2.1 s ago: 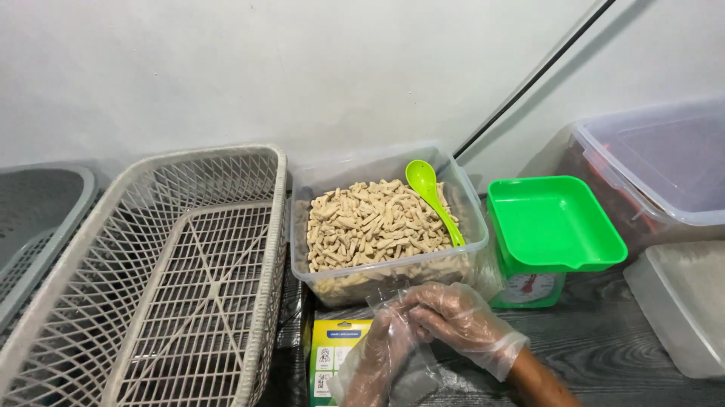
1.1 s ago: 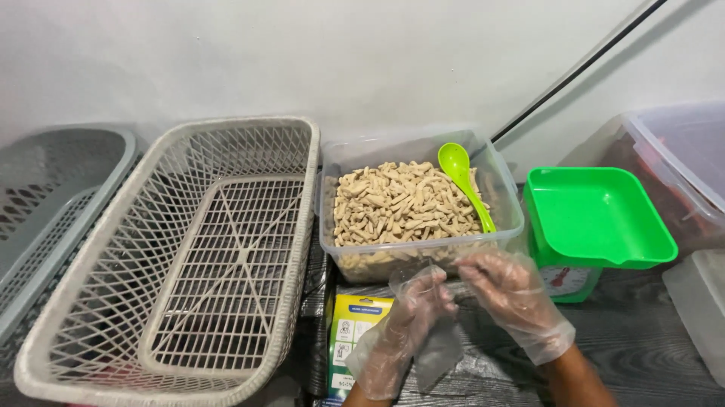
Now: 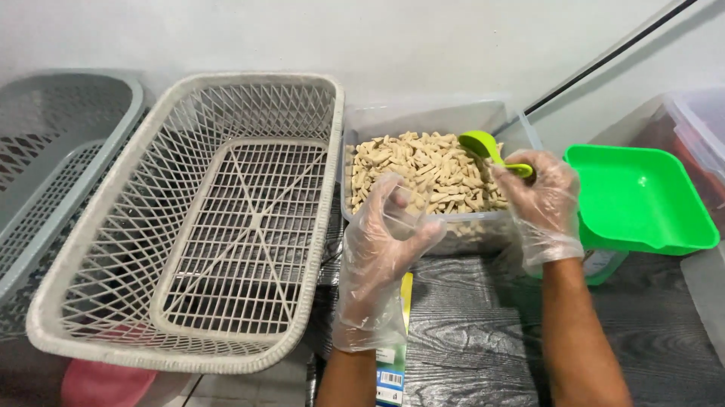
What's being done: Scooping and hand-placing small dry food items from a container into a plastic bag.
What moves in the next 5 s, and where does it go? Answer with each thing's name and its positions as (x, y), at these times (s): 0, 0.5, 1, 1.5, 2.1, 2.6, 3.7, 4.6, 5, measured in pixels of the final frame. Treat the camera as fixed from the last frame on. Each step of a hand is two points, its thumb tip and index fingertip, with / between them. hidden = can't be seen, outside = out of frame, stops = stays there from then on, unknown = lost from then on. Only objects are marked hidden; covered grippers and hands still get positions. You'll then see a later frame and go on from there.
lime green plastic spoon: (498, 159) (507, 165) (525, 178) (505, 186) (494, 186) (494, 185) (519, 165) (498, 193) (497, 195)
small clear plastic bag: (402, 230) (413, 200) (421, 188) (423, 186) (421, 186) (419, 189) (416, 196) (424, 196) (424, 194)
left hand: (449, 227)/(404, 181) (467, 205)/(427, 163) (468, 192)/(431, 162) (468, 190)/(426, 172) (465, 190)/(428, 167) (461, 204)/(425, 169) (439, 200)/(388, 157) (459, 196)/(410, 165) (451, 193)/(396, 156)
right hand: (500, 168)/(508, 160) (520, 158)/(521, 172) (559, 170)/(549, 181) (535, 171)/(534, 178) (499, 182)/(496, 175) (497, 185)/(497, 179) (562, 165)/(553, 165) (518, 230)/(519, 217) (522, 241)/(522, 229)

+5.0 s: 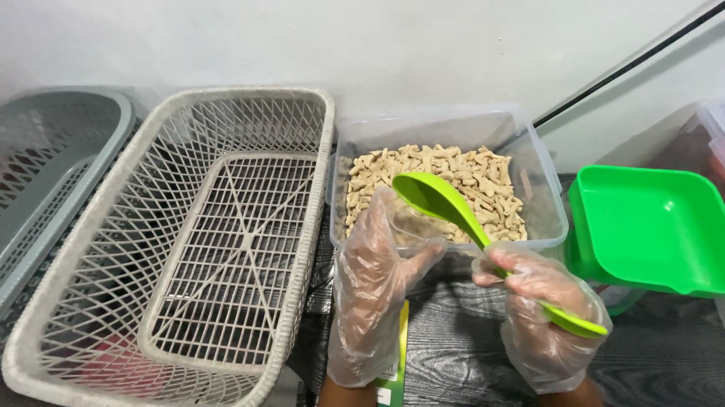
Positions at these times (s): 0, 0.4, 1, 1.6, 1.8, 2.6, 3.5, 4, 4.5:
lime green plastic spoon: (485, 244) (517, 215) (504, 220) (494, 221) (507, 214) (494, 234) (520, 209) (494, 209) (496, 214)
small clear plastic bag: (408, 232) (376, 228) (394, 230) (397, 225) (396, 225) (403, 229) (393, 226) stops
left hand: (437, 233)/(379, 187) (402, 225)/(359, 185) (428, 240)/(361, 183) (427, 237)/(365, 181) (429, 245)/(370, 180) (430, 232)/(374, 182) (424, 227)/(386, 193) (423, 240)/(372, 187) (419, 241)/(370, 186)
right hand: (515, 296)/(515, 282) (523, 218)/(509, 213) (542, 209)/(523, 214) (524, 204)/(509, 210) (555, 203)/(539, 208) (542, 280)/(537, 258) (536, 220)/(531, 216) (518, 210)/(507, 216) (516, 209)/(506, 214)

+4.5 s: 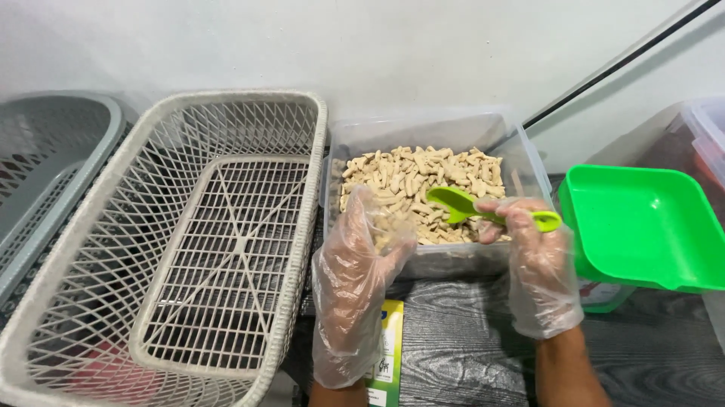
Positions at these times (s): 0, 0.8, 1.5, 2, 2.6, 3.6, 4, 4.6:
lime green plastic spoon: (489, 213) (501, 211) (496, 230) (490, 249) (496, 224) (493, 219) (496, 218) (498, 210)
small clear plastic bag: (386, 228) (390, 228) (401, 233) (400, 230) (388, 228) stops
left hand: (413, 240)/(364, 187) (424, 243)/(368, 183) (432, 223)/(381, 186) (425, 232)/(390, 198) (424, 241)/(366, 182) (426, 242)/(368, 182) (426, 241)/(368, 179) (423, 236)/(365, 180)
right hand: (509, 207)/(499, 213) (561, 202)/(540, 202) (558, 273)/(548, 250) (537, 322)/(530, 298) (508, 210)/(500, 219) (528, 204)/(517, 209) (544, 202)/(534, 205) (571, 203)/(553, 202)

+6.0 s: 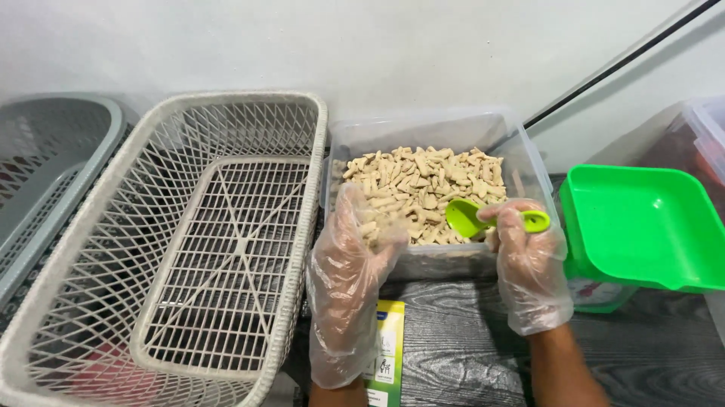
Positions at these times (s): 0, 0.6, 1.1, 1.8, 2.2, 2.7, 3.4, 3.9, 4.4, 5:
lime green plastic spoon: (494, 222) (496, 225) (485, 224) (502, 208) (495, 219) (477, 253) (511, 219) (486, 224) (473, 232) (468, 225)
small clear plastic bag: (378, 226) (389, 229) (387, 227) (388, 229) (398, 230) (393, 234) (384, 238) (379, 231) stops
left hand: (411, 232)/(350, 183) (427, 255)/(361, 181) (422, 240)/(362, 182) (416, 234)/(359, 182) (424, 231)/(380, 189) (431, 248)/(385, 185) (414, 240)/(365, 189) (404, 229)/(349, 181) (409, 235)/(349, 183) (409, 233)/(345, 179)
right hand: (500, 207)/(487, 216) (513, 213)/(504, 223) (519, 209)/(503, 221) (573, 201)/(558, 200) (562, 261)/(559, 236) (524, 332)/(527, 313) (517, 214)/(511, 223) (520, 210)/(516, 217) (504, 219)/(498, 224) (518, 206)/(510, 210)

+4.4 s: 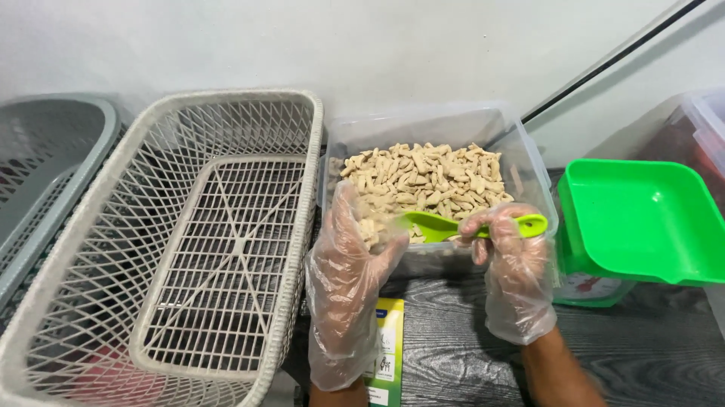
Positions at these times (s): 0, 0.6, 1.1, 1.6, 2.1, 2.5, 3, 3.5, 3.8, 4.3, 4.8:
lime green plastic spoon: (471, 228) (466, 221) (497, 207) (482, 237) (518, 243) (491, 219) (488, 222) (488, 220) (484, 221) (461, 235) (480, 239)
small clear plastic bag: (375, 226) (373, 228) (379, 227) (392, 229) (375, 245) (370, 281) (371, 251) (376, 243) (373, 240) (386, 249) (438, 266)
left hand: (407, 232)/(346, 181) (406, 231)/(342, 177) (408, 231)/(347, 181) (418, 231)/(360, 183) (400, 256)/(367, 185) (381, 289)/(387, 204) (406, 265)/(367, 191) (417, 252)/(363, 186) (416, 248)/(357, 185) (421, 257)/(372, 183) (466, 283)/(432, 210)
right hand: (502, 215)/(497, 219) (517, 201)/(508, 206) (565, 202)/(556, 199) (530, 290)/(541, 268) (581, 319)/(585, 297) (492, 230)/(491, 227) (484, 220)/(482, 221) (518, 204)/(510, 213) (508, 207)/(505, 219) (447, 260)/(453, 229) (445, 278)/(449, 266)

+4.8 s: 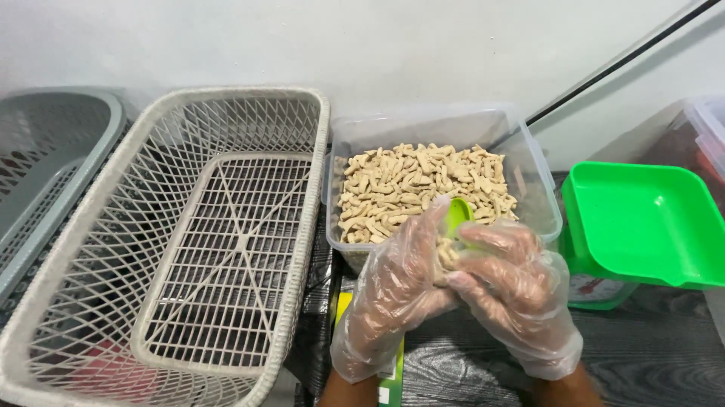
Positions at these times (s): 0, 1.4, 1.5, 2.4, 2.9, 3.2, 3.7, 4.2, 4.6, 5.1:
small clear plastic bag: (446, 260) (454, 291) (455, 292) (495, 322) (472, 299) (454, 284) (430, 268) (456, 280) (453, 287) (466, 284)
left hand: (474, 277)/(443, 204) (468, 332)/(476, 255) (468, 333)/(476, 254) (510, 363)/(527, 297) (465, 318)/(492, 286) (453, 303)/(468, 269) (459, 302)/(461, 262) (459, 308)/(465, 270) (458, 324)/(460, 261) (492, 319)/(498, 261)
right hand: (453, 272)/(457, 261) (493, 295)/(503, 296) (491, 295)/(502, 297) (527, 311)/(539, 321) (483, 332)/(468, 307) (457, 315)/(447, 295) (423, 276)/(440, 286) (477, 267)/(479, 272) (472, 283)/(480, 292) (490, 277)/(491, 288)

